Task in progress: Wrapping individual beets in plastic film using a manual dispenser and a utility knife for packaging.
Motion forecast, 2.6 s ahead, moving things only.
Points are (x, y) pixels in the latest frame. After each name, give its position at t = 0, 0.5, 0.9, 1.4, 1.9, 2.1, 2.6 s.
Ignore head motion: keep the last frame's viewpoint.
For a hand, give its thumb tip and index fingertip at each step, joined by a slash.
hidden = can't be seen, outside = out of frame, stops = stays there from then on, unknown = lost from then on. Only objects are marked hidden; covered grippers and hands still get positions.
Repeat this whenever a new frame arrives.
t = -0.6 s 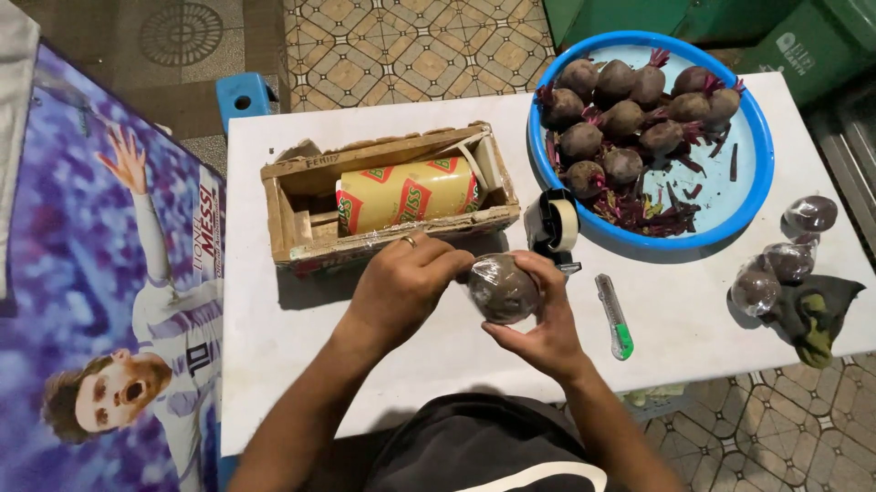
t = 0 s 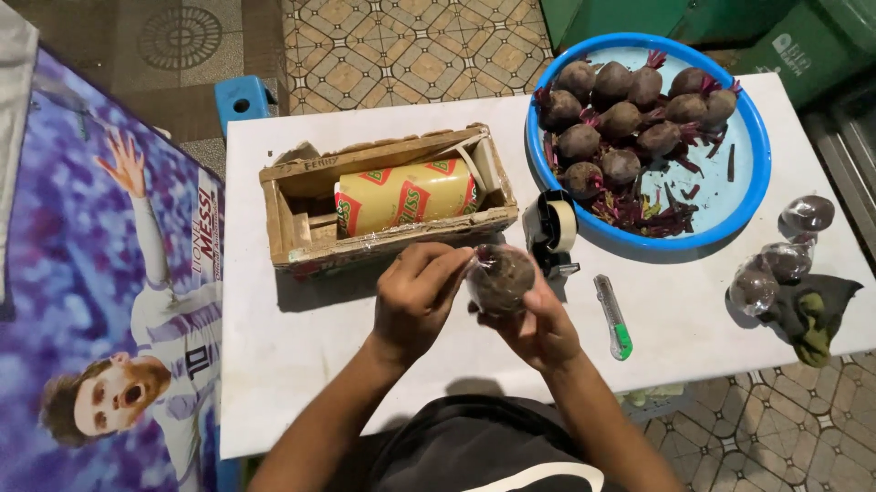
plastic-wrapped beet: (501, 279) (496, 316) (492, 317) (498, 311) (482, 284) (489, 276) (494, 278)
left hand: (468, 260)/(471, 253) (487, 279)/(495, 280) (495, 285)/(500, 285) (488, 288)/(499, 283) (449, 273)/(454, 270) (465, 277)/(467, 274) (484, 279)/(477, 242)
right hand: (528, 293)/(504, 245) (519, 271)/(462, 302) (512, 276)/(477, 287) (524, 277)/(486, 275) (482, 301)/(497, 253) (491, 292)/(507, 249) (518, 285)/(501, 264)

